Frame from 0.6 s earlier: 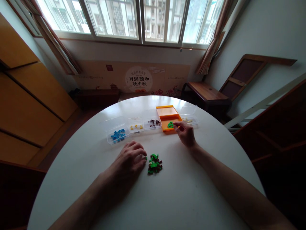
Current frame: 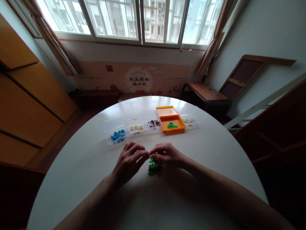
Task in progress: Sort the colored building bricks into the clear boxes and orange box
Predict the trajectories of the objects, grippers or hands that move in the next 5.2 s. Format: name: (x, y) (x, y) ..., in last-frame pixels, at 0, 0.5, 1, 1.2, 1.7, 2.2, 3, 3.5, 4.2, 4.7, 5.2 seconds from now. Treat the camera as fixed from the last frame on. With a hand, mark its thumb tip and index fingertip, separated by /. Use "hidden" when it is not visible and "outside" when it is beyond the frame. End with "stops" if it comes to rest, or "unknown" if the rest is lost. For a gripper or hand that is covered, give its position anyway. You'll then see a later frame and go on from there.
tiny green brick: (150, 156) (150, 156) (151, 156) (152, 155) (176, 122) hidden hidden hidden hidden hidden hidden
small green brick: hidden hidden hidden hidden hidden hidden hidden (147, 158) (150, 156) (174, 125) hidden
left hand: (147, 156)/(148, 156) (149, 156)/(148, 158) (148, 157)/(150, 158) (148, 157)/(150, 157) (149, 162)/(153, 159) (146, 158)/(152, 157) (148, 157)/(148, 159) (145, 157)/(147, 159) (148, 155)/(148, 157) (149, 157)/(148, 156) (142, 156)/(149, 156)
right hand: (152, 157)/(149, 157) (151, 157)/(150, 158) (152, 158)/(150, 158) (153, 156)/(151, 157) (177, 123)/(175, 122) (175, 125)/(173, 124) (168, 133)/(165, 133) (166, 136)/(163, 136) (153, 156)/(151, 157) (175, 125)/(174, 125) (175, 125)/(174, 125)

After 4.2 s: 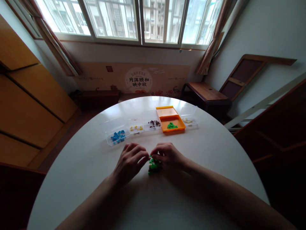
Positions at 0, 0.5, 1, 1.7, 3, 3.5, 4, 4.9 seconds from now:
small green brick: (150, 157) (174, 126) hidden hidden hidden hidden hidden hidden
small brown brick: (148, 159) (148, 159) (148, 159) (149, 156) (156, 134) (159, 122) hidden hidden
flat green brick: hidden hidden hidden (154, 159) (154, 159) (154, 159) (153, 158) (149, 153)
left hand: (148, 156)/(147, 158) (148, 158)/(148, 157) (142, 157)/(148, 157) (147, 156)/(149, 157) (148, 156)/(146, 159) (145, 158)/(148, 159) (150, 162)/(154, 160) (148, 154)/(147, 155)
right hand: (152, 157)/(151, 158) (174, 125)/(174, 126) (175, 126)/(173, 125) (162, 140)/(160, 139) (158, 135)/(156, 135) (161, 124)/(160, 122) (161, 134)/(159, 133) (152, 153)/(150, 154)

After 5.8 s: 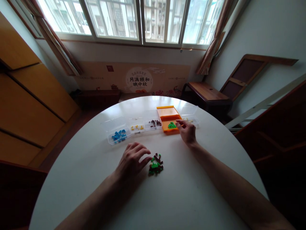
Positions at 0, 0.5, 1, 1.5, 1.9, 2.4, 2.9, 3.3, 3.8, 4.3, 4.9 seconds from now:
tiny green brick: hidden hidden (151, 159) (152, 151) (151, 152) (170, 128) hidden hidden hidden hidden hidden
tiny green brick: hidden hidden hidden hidden hidden hidden (153, 160) (152, 159) (152, 152) (151, 152) (174, 123)
left hand: (150, 157)/(149, 156) (149, 159)/(155, 160) (150, 159)/(152, 159) (149, 153)/(152, 153) (149, 153)/(150, 153) (150, 155)/(150, 156) (148, 156)/(151, 157) (150, 159)/(152, 162) (149, 153)/(151, 153) (149, 152)/(149, 154) (148, 154)/(150, 156)
right hand: (177, 123)/(176, 121) (172, 127)/(170, 126) (168, 131)/(166, 131) (154, 153)/(150, 153) (152, 155)/(150, 154) (170, 129)/(169, 128) (177, 123)/(176, 122) (172, 127)/(170, 126) (154, 154)/(150, 154) (153, 153)/(152, 154) (175, 124)/(174, 123)

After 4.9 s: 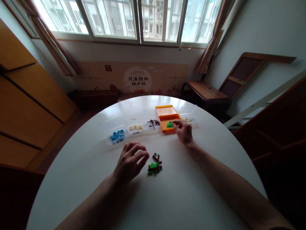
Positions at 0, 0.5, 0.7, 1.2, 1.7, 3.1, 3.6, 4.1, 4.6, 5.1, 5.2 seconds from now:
long green brick: (153, 165) (153, 165) (153, 164) (151, 155) (150, 151) hidden hidden hidden hidden hidden hidden
long brown brick: hidden hidden hidden hidden hidden hidden (150, 152) (149, 138) (156, 121) hidden hidden
left hand: (146, 155)/(148, 157) (149, 166)/(154, 167) (149, 164)/(152, 166) (147, 155)/(147, 156) (146, 153)/(146, 152) (148, 158)/(150, 160) (147, 152)/(146, 154) (143, 151)/(143, 152) (143, 155)/(146, 155) (145, 167)/(150, 169) (147, 166)/(150, 168)
right hand: (174, 124)/(172, 123) (165, 131)/(164, 131) (162, 135)/(160, 135) (152, 152)/(154, 157) (153, 152)/(153, 153) (165, 133)/(163, 132) (153, 154)/(153, 154) (153, 138)/(153, 139) (159, 123)/(157, 121) (162, 137)/(160, 136) (162, 138)/(160, 137)

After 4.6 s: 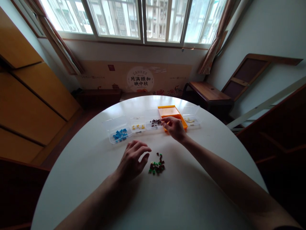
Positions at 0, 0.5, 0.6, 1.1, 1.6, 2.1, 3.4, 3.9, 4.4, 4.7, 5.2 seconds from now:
small brown brick: hidden hidden hidden (154, 156) (154, 154) (159, 120) hidden hidden hidden hidden hidden
tiny pale brick: hidden hidden hidden hidden hidden hidden (153, 154) (154, 152) (193, 115) hidden hidden
left hand: (147, 154)/(150, 154) (150, 165)/(154, 168) (151, 165)/(155, 167) (154, 157)/(153, 157) (155, 157)/(150, 158) (153, 158)/(151, 158) (150, 152)/(150, 153) (151, 153)/(152, 153) (153, 155)/(154, 155) (150, 155)/(153, 154) (153, 161)/(158, 163)
right hand: (163, 123)/(161, 121) (166, 136)/(164, 135) (166, 137)/(164, 136) (157, 158)/(154, 158) (156, 154)/(156, 155) (160, 121)/(159, 120) (155, 157)/(155, 159) (155, 154)/(154, 155) (193, 114)/(192, 114) (197, 116)/(196, 115) (185, 120)/(183, 120)

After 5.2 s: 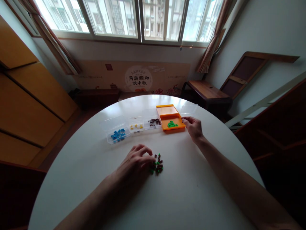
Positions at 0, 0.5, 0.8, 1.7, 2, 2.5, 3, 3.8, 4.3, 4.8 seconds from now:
small green brick: (154, 163) (153, 155) (154, 154) (175, 123) hidden hidden hidden hidden hidden hidden
flat brown brick: hidden hidden hidden (154, 168) (154, 168) (153, 167) (155, 160) (156, 135) (158, 121) hidden
left hand: (151, 161)/(156, 162) (152, 155)/(153, 155) (151, 155)/(152, 155) (153, 159)/(151, 156) (145, 160)/(151, 160) (148, 167)/(153, 167) (153, 160)/(154, 160) (150, 156)/(150, 155) (152, 177)/(147, 169) (153, 169)/(147, 165)
right hand: (183, 119)/(181, 119) (159, 150)/(157, 151) (154, 156)/(153, 159) (175, 123)/(174, 124) (177, 123)/(176, 124) (169, 132)/(167, 132) (159, 146)/(157, 147) (158, 136)/(156, 136) (159, 123)/(158, 122) (163, 175)/(153, 154)

